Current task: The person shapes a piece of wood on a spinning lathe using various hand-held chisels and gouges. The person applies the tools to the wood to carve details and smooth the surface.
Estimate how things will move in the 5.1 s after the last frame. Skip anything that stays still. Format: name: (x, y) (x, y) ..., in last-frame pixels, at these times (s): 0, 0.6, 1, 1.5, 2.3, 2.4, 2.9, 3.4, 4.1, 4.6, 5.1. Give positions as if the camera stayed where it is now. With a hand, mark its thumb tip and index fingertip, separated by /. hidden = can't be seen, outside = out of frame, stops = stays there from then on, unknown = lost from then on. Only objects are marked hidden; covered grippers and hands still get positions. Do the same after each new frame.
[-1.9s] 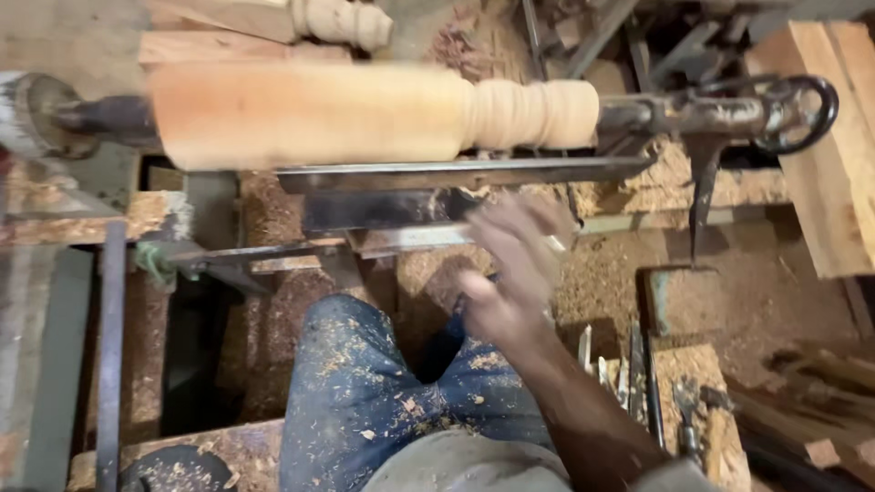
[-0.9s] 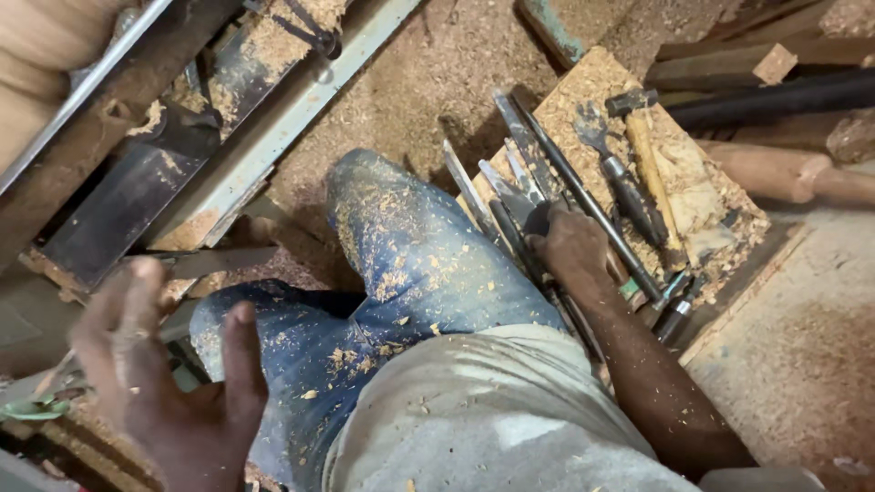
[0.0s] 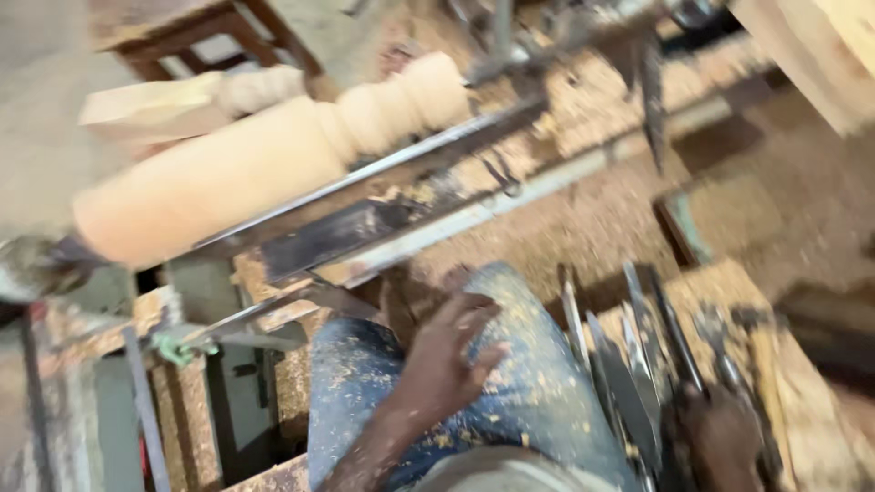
long steel gouge: (688, 369) (503, 281) (472, 257) (448, 258) (440, 252) (440, 257) (452, 273) (462, 245) (462, 281) (459, 254) (455, 243)
left hand: (511, 347)/(501, 308) (495, 155)/(516, 174) (476, 128)/(498, 157) (479, 126)/(500, 158) (482, 134)/(498, 160) (483, 135)/(500, 160) (468, 138)/(486, 164) (484, 129)/(501, 155) (487, 149)/(497, 165) (480, 139)/(491, 154) (480, 124)/(498, 154)
right hand: (685, 386)/(696, 394) (538, 359)/(540, 315) (511, 328)/(519, 294) (498, 323)/(512, 291) (485, 333)/(502, 296) (487, 331)/(503, 295) (491, 335)/(502, 299) (492, 325)/(505, 286) (508, 334)/(512, 298) (489, 339)/(503, 297) (489, 329)/(506, 293)

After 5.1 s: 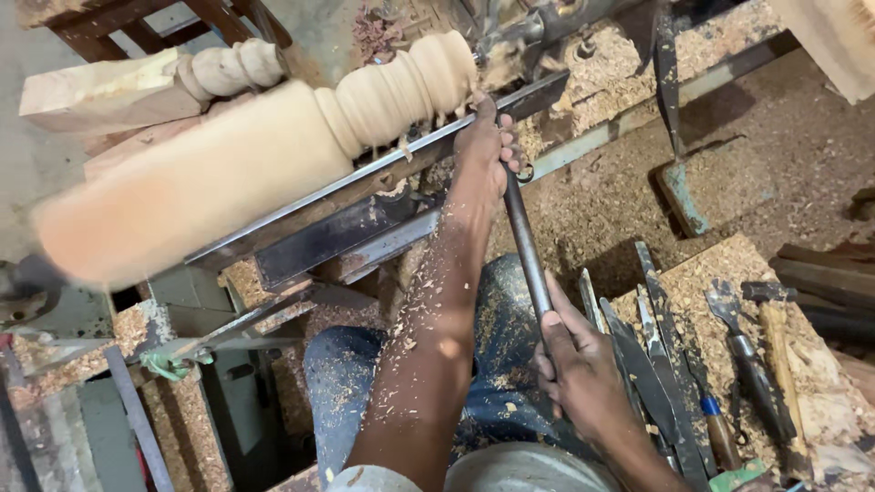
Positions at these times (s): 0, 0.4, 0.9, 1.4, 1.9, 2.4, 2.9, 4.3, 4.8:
long steel gouge: (525, 246) (534, 237) (536, 234) (534, 225) (536, 237) (540, 251) (527, 246) (574, 263) (609, 269)
left hand: (482, 92)/(505, 123) (490, 91)/(513, 117) (485, 88)/(508, 115) (478, 90)/(505, 114) (489, 103)/(509, 120) (482, 111)/(505, 130) (470, 103)/(488, 122) (569, 187)/(569, 183) (341, 365)/(338, 361)
right hand: (543, 320)/(548, 277) (554, 312)/(557, 271) (562, 301)/(563, 261) (560, 299)/(559, 257) (557, 301)/(557, 261) (565, 320)/(568, 280) (547, 311)/(554, 267) (550, 306)/(550, 291) unknown

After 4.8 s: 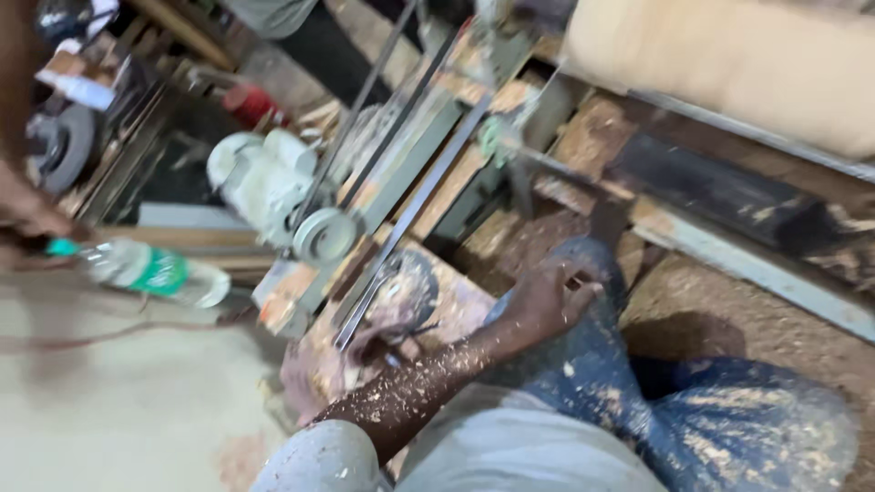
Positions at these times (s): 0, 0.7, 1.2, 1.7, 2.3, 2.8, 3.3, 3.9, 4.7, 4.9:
left hand: (598, 287)/(591, 280) outside/(857, 461) outside outside outside outside outside outside outside outside

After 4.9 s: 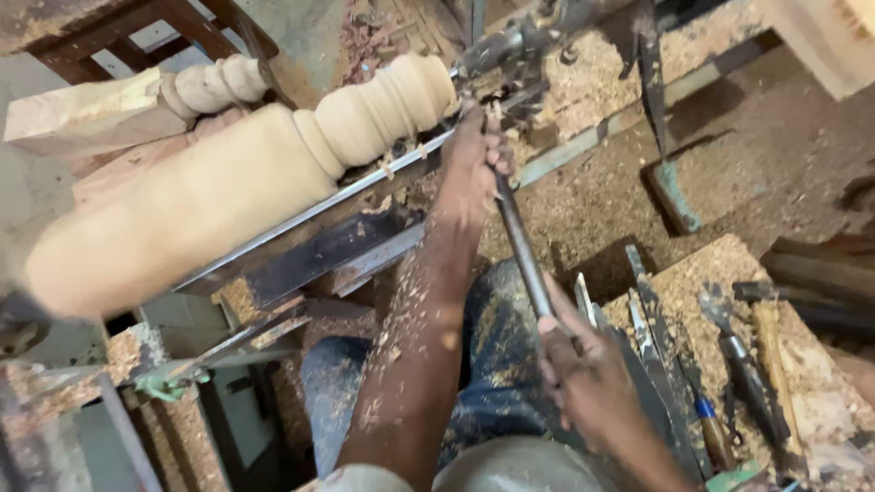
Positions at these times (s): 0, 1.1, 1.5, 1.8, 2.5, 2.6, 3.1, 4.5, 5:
long steel gouge: (522, 253) (509, 246) (507, 243) (505, 235) (496, 237) (494, 238) (742, 316) (604, 285) (604, 285)
wide flat chisel with dark handle: (738, 355) (738, 355) (738, 355) (738, 355) (738, 355) (738, 355) (738, 355) (668, 300) (426, 249)
left hand: (471, 105)/(489, 127) (462, 102)/(481, 123) (461, 98)/(480, 122) (456, 95)/(476, 118) (452, 89)/(470, 115) (460, 91)/(477, 119) (521, 298)/(518, 294) (508, 302)/(491, 294) (387, 200)/(413, 206)
right hand: (538, 332)/(546, 275) (521, 325)/(531, 276) (518, 326)/(528, 276) (518, 328)/(527, 272) (506, 330)/(520, 270) (494, 330)/(512, 273) (712, 368)/(721, 383) (671, 331)/(672, 319) (439, 265)/(433, 226)

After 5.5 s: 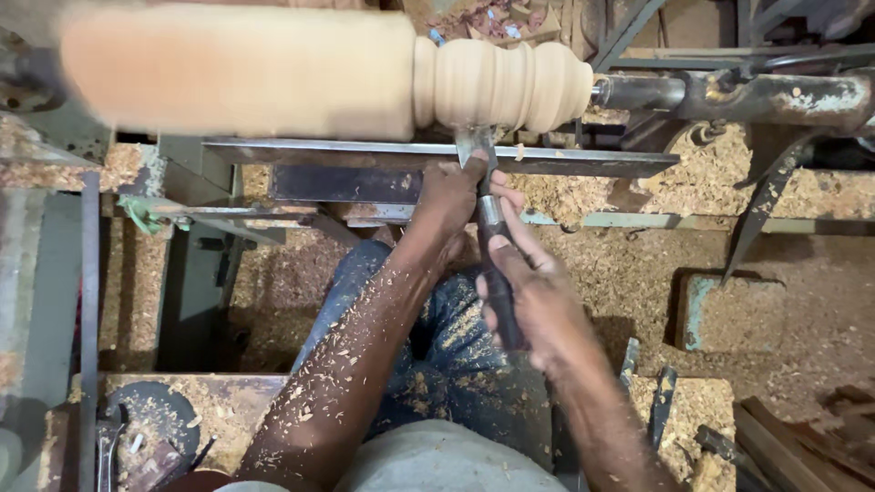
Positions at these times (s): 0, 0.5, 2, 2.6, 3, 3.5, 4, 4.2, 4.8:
wide flat chisel with dark handle: (491, 230) (527, 219) (518, 220) (493, 227) (461, 242) (429, 242) (400, 226) (391, 225) (409, 232)
left hand: (483, 152)/(496, 176) (503, 150)/(489, 165) (490, 169)/(483, 178) (489, 177)/(500, 172) (478, 174)/(492, 183) (465, 170)/(474, 174) (457, 174)/(463, 188) (451, 168)/(459, 191) (454, 178)/(464, 192)
right hand: (496, 244)/(506, 200) (546, 229)/(540, 186) (546, 242)/(543, 212) (511, 253)/(514, 220) (467, 253)/(463, 233) (426, 240)/(415, 237) (391, 228)/(380, 229) (380, 227)/(371, 223) (401, 239)/(397, 230)

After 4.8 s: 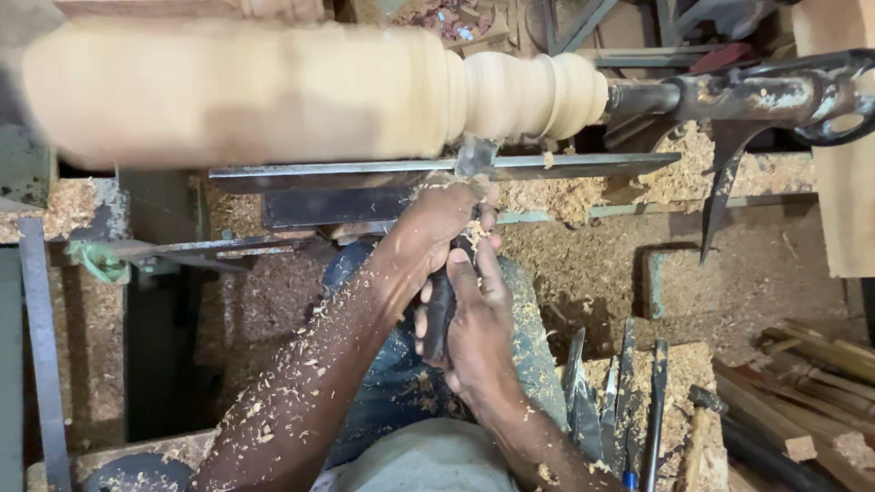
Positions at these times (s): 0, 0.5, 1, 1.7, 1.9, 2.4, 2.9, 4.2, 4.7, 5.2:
wide flat chisel with dark handle: (457, 246) (504, 245) (487, 254) (475, 256) (475, 254) (491, 227) (510, 197) (512, 176) (498, 214) (515, 226)
left hand: (485, 185)/(495, 198) (512, 188)/(527, 197) (477, 180)/(489, 182) (470, 170)/(485, 181) (472, 172)/(486, 185) (448, 172)/(459, 177) (446, 160)/(454, 173) (443, 152)/(448, 168) (443, 165)/(443, 179) (465, 170)/(461, 189)
right hand: (457, 256)/(445, 246) (524, 265)/(519, 234) (502, 277)/(492, 244) (488, 271)/(495, 226) (489, 274)/(495, 226) (501, 258)/(499, 213) (526, 220)/(508, 182) (533, 197)/(511, 158) (519, 244)/(513, 199) (534, 253)/(532, 202)

